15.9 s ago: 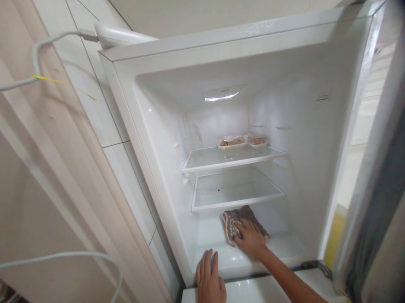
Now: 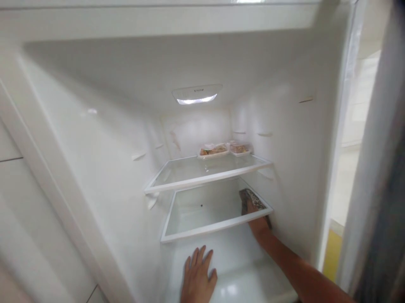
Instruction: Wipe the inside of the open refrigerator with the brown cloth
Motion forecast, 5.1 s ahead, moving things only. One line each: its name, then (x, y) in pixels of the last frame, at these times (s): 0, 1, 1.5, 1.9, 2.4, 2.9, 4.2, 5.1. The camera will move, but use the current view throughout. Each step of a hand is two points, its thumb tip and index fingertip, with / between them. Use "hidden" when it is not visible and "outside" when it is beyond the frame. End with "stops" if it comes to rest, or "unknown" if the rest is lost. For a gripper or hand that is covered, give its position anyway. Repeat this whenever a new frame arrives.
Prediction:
brown patterned cloth: (253, 205) (279, 236) (261, 219) (245, 223) (255, 220) (211, 225) (244, 201) (187, 207)
left hand: (209, 273)/(211, 252) (208, 271)/(210, 252) (208, 272)/(209, 253) (207, 273)/(209, 254) (189, 250)/(191, 243) (181, 233)/(184, 237) (180, 233)/(182, 225) (179, 236)/(184, 234)
right hand: (252, 213)/(243, 199) (276, 247)/(262, 232) (257, 230)/(245, 217) (242, 211)/(239, 213) (269, 214)/(254, 204) (223, 216)/(213, 211) (257, 197)/(248, 192) (196, 195)/(188, 195)

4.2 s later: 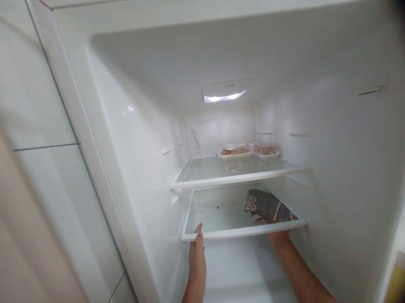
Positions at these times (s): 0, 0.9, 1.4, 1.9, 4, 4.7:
brown patterned cloth: (268, 208) (205, 206) (237, 201) (242, 199) (285, 235) (270, 217)
left hand: (198, 232)/(200, 225) (198, 235)/(202, 234) (198, 236)/(203, 233) (199, 236)/(208, 236) (196, 234)/(200, 236) (197, 234)/(203, 236)
right hand: (284, 204)/(273, 198) (214, 195)/(206, 194) (247, 196)/(241, 192) (250, 198)/(247, 192) (271, 240)/(269, 220) (262, 214)/(262, 199)

